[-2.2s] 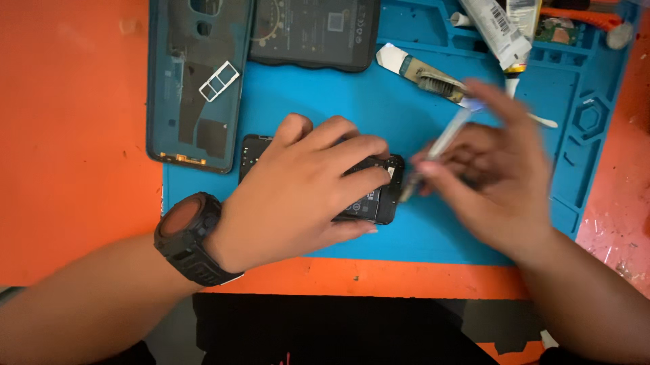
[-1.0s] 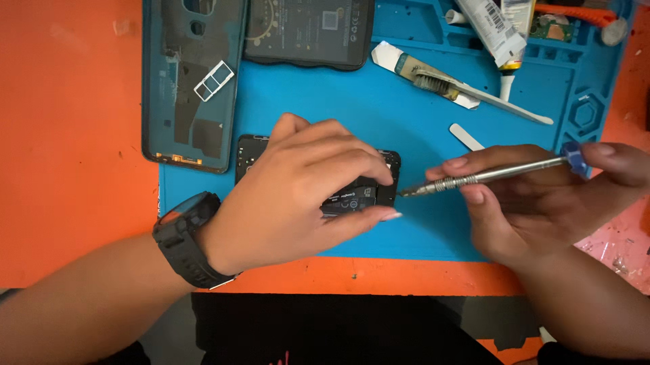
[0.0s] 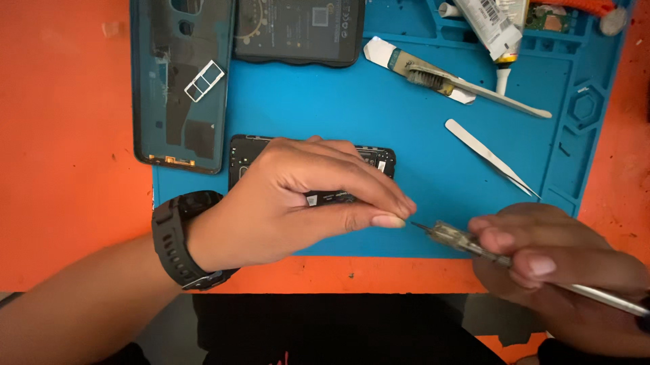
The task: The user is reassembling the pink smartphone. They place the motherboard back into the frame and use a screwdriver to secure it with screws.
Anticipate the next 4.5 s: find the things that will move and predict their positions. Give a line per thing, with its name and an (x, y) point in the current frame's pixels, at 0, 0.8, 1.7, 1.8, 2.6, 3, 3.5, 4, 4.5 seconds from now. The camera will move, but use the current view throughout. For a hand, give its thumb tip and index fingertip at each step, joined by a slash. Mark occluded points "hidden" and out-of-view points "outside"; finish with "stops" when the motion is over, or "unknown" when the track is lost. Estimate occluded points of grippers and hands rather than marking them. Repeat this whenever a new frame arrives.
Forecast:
screwdriver with blue cap: (538, 272) (519, 269) (509, 223) (503, 215) (429, 230) (403, 249) (415, 255) (413, 244) (408, 247)
left hand: (386, 226)/(405, 215) (387, 226)/(401, 214) (388, 254)/(398, 177) (375, 259)/(389, 157) (365, 233)/(376, 154) (365, 229)/(377, 153) (364, 230)/(378, 154) (372, 228)/(378, 156) (364, 229)/(378, 155)
right hand: (488, 288)/(518, 263) (490, 280)/(488, 245) (476, 241)/(617, 247) (469, 228)/(508, 218) (402, 247)/(462, 242) (417, 286)/(420, 256) (392, 260)/(436, 288) (394, 251)/(424, 274) (410, 265)/(395, 239)

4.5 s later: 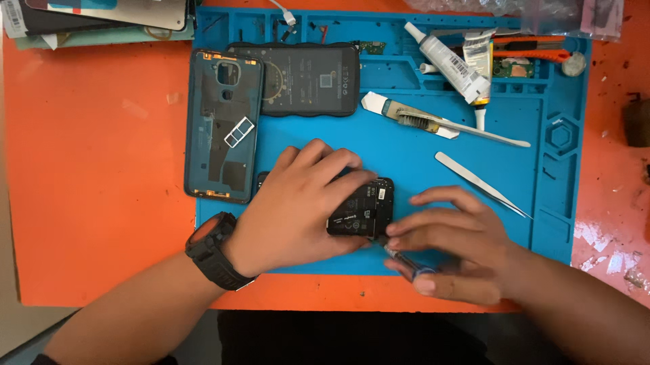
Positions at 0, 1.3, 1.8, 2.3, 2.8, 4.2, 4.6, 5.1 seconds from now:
screwdriver with blue cap: (405, 262) (446, 193) (459, 194) (497, 216) (473, 233) (427, 243) (419, 245) (411, 253)
left hand: (369, 248)/(376, 184) (387, 240)/(386, 210) (386, 229)/(385, 219) (383, 221)/(378, 216) (383, 225)/(382, 221) (376, 249)/(379, 181) (374, 251)/(379, 182) (373, 249)/(382, 187)
right hand: (407, 276)/(394, 256) (431, 206)/(501, 172) (436, 211)/(518, 182) (471, 222)/(589, 205) (450, 251)/(450, 230) (410, 255)/(451, 253) (402, 259)/(430, 264) (404, 264)/(415, 271)

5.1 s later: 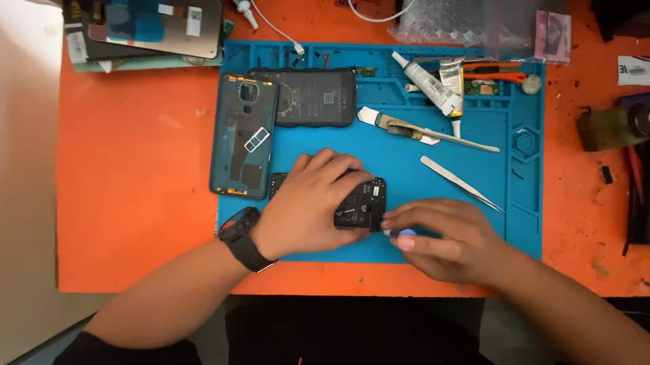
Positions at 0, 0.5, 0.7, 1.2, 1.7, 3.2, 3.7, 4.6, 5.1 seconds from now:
opened smartphone body: (332, 201) (332, 200) (331, 202) (330, 202) (330, 203) (335, 209) (345, 184) (229, 117) (269, 142)
teal phone back cover: (244, 136) (244, 136) (244, 136) (244, 136) (244, 136) (244, 136) (244, 136) (265, 119) (344, 169)
screwdriver with blue cap: (398, 234) (404, 238) (407, 233) (406, 232) (404, 236) (377, 180) (387, 193) (406, 217) (406, 217)
left hand: (368, 239)/(375, 185) (369, 240)/(376, 186) (368, 239)/(374, 187) (370, 242)/(374, 184) (369, 243)/(374, 185) (337, 239)/(351, 189) (353, 215)/(325, 122) (178, 73)/(204, 49) (236, 96)/(243, 65)
right hand: (394, 248)/(400, 243) (390, 250)/(410, 249) (398, 244)/(413, 241) (386, 246)/(417, 240) (392, 249)/(412, 244) (382, 218)/(381, 168) (402, 193)/(383, 184) (279, 183)/(275, 190) (392, 213)/(371, 208)

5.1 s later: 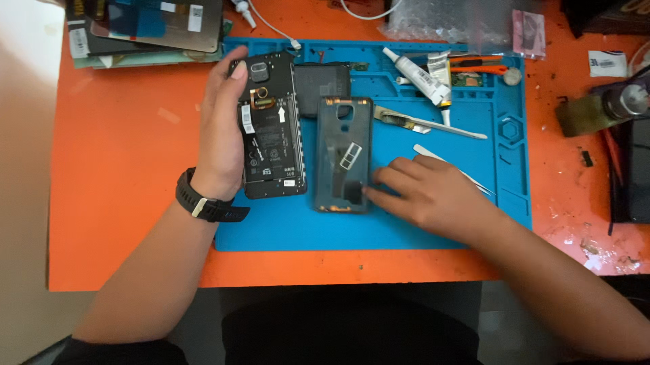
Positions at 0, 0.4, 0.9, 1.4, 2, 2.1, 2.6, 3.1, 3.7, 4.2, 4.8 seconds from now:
opened smartphone body: (270, 127) (276, 132) (277, 130) (284, 132) (291, 127) (292, 128) (297, 108) (310, 108) (330, 137) (343, 140) (354, 152)
teal phone back cover: (342, 155) (346, 156) (346, 156) (349, 154) (403, 117) (410, 118) (420, 99) (425, 99) (362, 130) (345, 137) (354, 150)
SIM card tray: (350, 156) (354, 161) (393, 161) (386, 150) stops
left hand: (240, 78)/(245, 54) (251, 86)/(253, 62) (263, 93)/(258, 56) (274, 97)/(280, 78) (270, 100)/(298, 81) (265, 100)/(309, 90) (266, 99)/(310, 80) (290, 118)/(299, 97) (339, 157)/(345, 111) (322, 138)/(340, 111) (325, 138)/(346, 131)
right hand: (390, 199)/(370, 193) (364, 175)/(351, 150) (413, 175)/(408, 169) (377, 151)/(384, 150) (403, 125)/(406, 99) (416, 118)/(413, 98) (463, 93)/(400, 78) (455, 101)/(406, 87) (348, 162)/(372, 119) (377, 142)/(379, 125) (395, 123)/(397, 100)

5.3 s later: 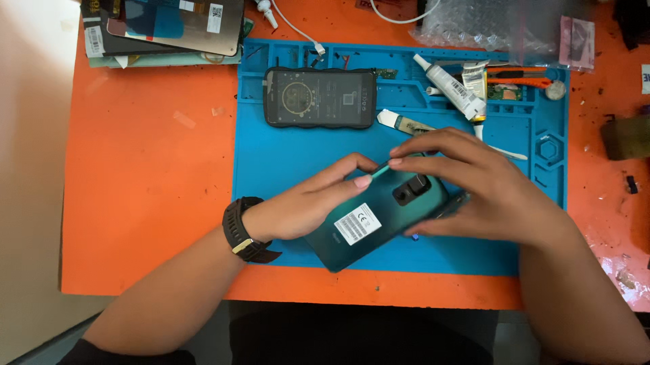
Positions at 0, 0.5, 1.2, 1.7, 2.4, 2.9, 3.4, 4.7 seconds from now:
opened smartphone body: (376, 211) (379, 204) (387, 196) (386, 194) (399, 169) (406, 149) (322, 167) (394, 185)
teal phone back cover: (377, 211) (380, 204) (387, 196) (387, 194) (399, 166) (406, 148) (322, 167) (394, 184)
left hand: (368, 181)/(386, 183) (366, 182)/(393, 182) (368, 184)/(396, 176) (368, 184)/(398, 177) (362, 195)/(369, 170) (336, 167)/(337, 128) (283, 154)/(329, 128) (379, 202)/(389, 179)
right hand: (412, 241)/(394, 169) (423, 235)/(412, 123) (431, 161)/(410, 167) (452, 158)/(422, 185) (467, 183)/(458, 147) (478, 162)/(463, 141) (370, 213)/(369, 179) (409, 196)/(401, 180)

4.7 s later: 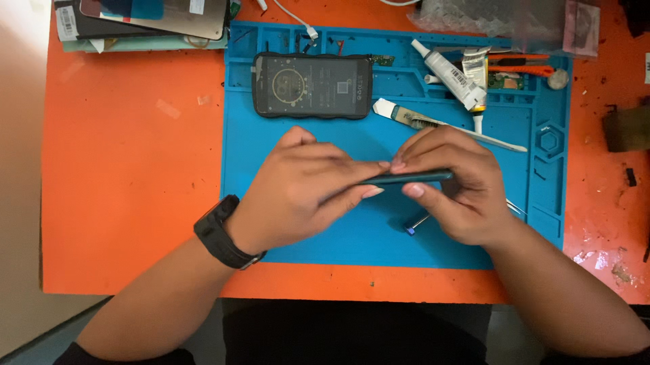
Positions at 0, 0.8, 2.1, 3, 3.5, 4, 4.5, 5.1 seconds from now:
opened smartphone body: (391, 179) (409, 163) (403, 180) (353, 166) (343, 178) (404, 164) (404, 195) (296, 113)
teal phone back cover: (391, 178) (409, 167) (403, 180) (331, 141) (332, 152) (404, 163) (404, 195) hidden
left hand: (375, 197)/(385, 174) (328, 156)/(355, 147) (344, 190)/(359, 169) (326, 175)/(339, 120) (328, 173)/(354, 127) (358, 184)/(374, 160) (365, 204)/(380, 183) (268, 97)/(301, 77)
right hand: (406, 191)/(398, 174) (480, 184)/(465, 161) (434, 201)/(442, 178) (386, 202)/(381, 174) (374, 213)/(364, 175) (442, 197)/(545, 97) (403, 210)/(407, 190) (422, 176)/(413, 150)

